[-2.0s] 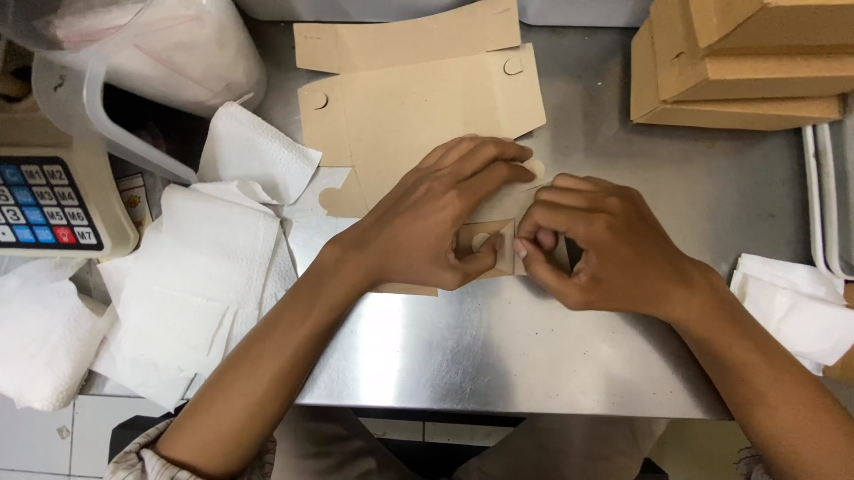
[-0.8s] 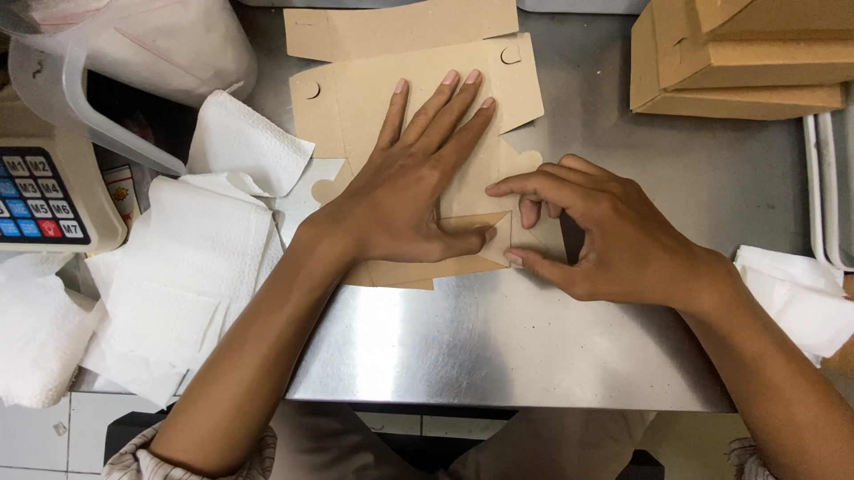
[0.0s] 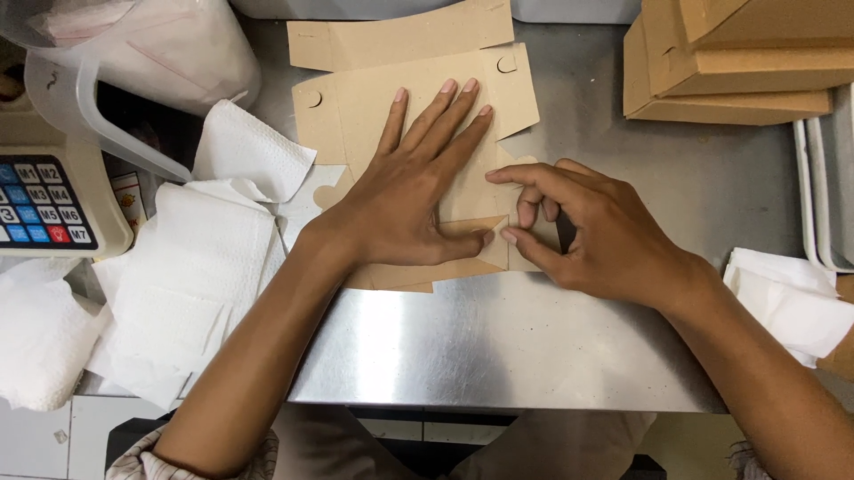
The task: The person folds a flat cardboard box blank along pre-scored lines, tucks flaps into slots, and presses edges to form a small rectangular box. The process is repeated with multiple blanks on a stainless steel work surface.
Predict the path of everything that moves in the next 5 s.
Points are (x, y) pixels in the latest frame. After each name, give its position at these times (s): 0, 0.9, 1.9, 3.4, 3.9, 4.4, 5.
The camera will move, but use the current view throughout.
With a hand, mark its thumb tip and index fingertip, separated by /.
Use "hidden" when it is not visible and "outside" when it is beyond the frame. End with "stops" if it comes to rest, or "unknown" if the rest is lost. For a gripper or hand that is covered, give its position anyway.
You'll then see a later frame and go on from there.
right hand: (509, 239)/(492, 182) (508, 268)/(487, 191) (509, 214)/(497, 179) (506, 271)/(482, 205) (505, 229)/(492, 190) (506, 253)/(487, 197) (504, 237)/(490, 198)

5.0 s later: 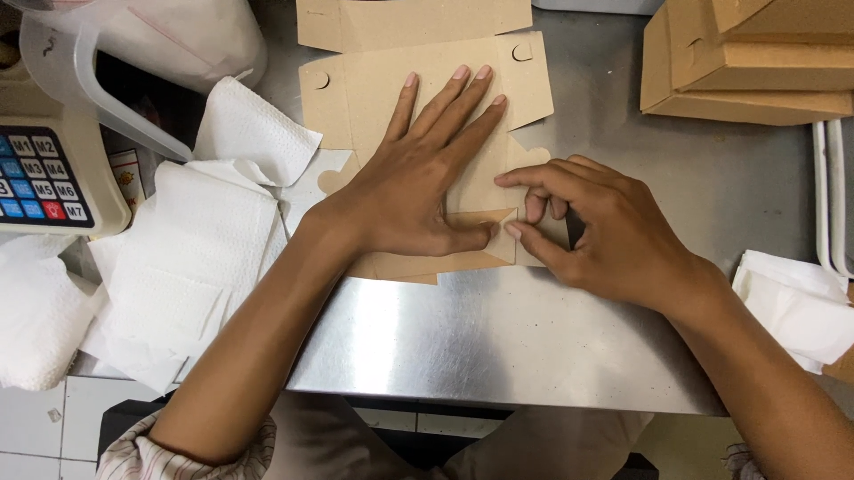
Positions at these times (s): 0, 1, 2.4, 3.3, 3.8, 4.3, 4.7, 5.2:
flat brown cardboard box blank: (430, 135) (428, 135) (459, 115) (477, 126) (475, 128) (475, 127) (481, 129) (472, 114)
left hand: (496, 233)/(507, 98) (397, 212)/(376, 196) (413, 271)/(510, 130) (415, 208)/(468, 157) (406, 215)/(459, 181) (439, 240)/(459, 171) (455, 226)/(472, 168) (453, 248)/(462, 183)
right hand: (512, 230)/(499, 189) (507, 249)/(457, 209) (530, 228)/(506, 160) (505, 245)/(527, 230) (494, 221)/(488, 185) (483, 238)/(476, 146) (497, 218)/(481, 155) (472, 235)/(464, 146)

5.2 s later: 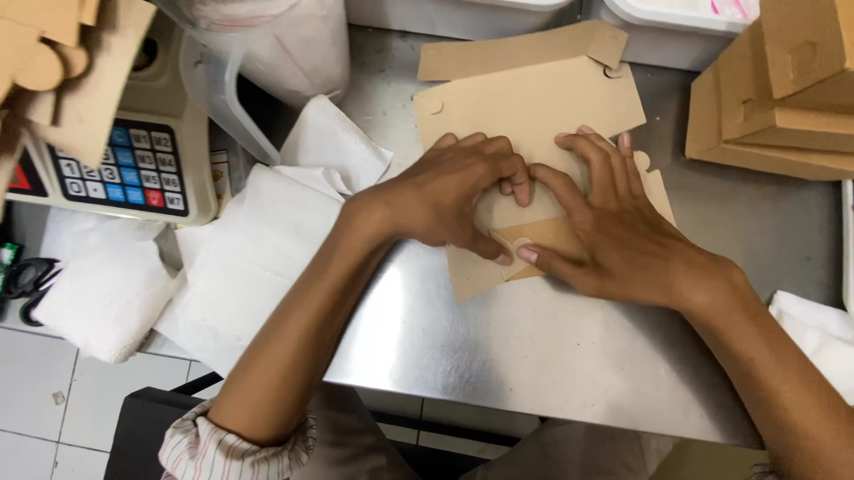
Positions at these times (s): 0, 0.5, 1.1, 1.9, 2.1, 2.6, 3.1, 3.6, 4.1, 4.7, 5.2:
left hand: (506, 265)/(519, 207) (509, 282)/(521, 210) (504, 256)/(526, 206) (500, 245)/(525, 202) (493, 236)/(526, 202) (504, 253)/(530, 204) (516, 281)/(526, 206) (504, 245)/(530, 206) (511, 244)/(525, 210) (489, 284)/(526, 280) (497, 272)/(533, 277)
right hand: (526, 255)/(524, 174) (527, 256)/(525, 178) (527, 256)/(524, 175) (526, 254)/(524, 172) (526, 254)/(524, 171) (524, 254)/(525, 172) (524, 256)/(527, 185) (526, 254)/(525, 172) (538, 248)/(530, 173) (677, 247)/(628, 260) (671, 253)/(599, 191)

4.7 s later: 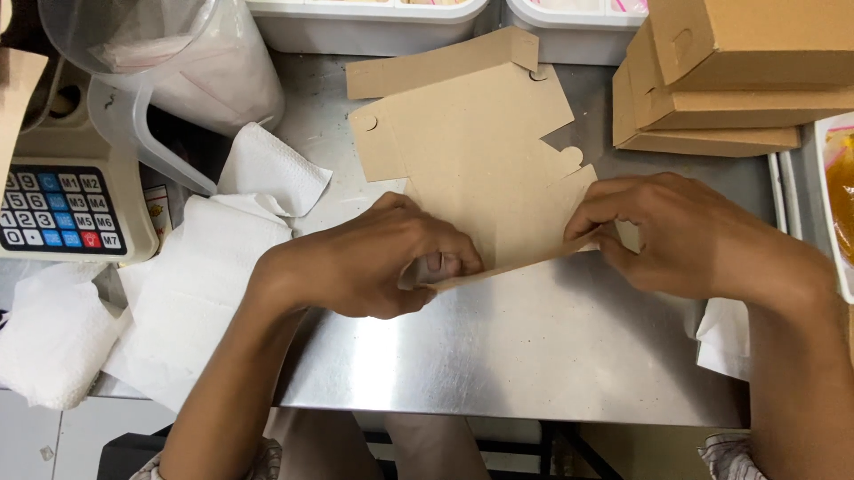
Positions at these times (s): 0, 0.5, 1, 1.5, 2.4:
flat brown cardboard box blank: (475, 160) (474, 163) (491, 170) (495, 165) (430, 288)
left hand: (431, 294)/(468, 286) (438, 281)/(475, 282) (471, 278)/(491, 277) (504, 295)/(539, 235) (562, 380)/(551, 378)
right hand: (612, 239)/(569, 256) (606, 246)/(532, 192) (504, 304)/(517, 258) (544, 212)/(555, 212) (696, 451)/(694, 441)

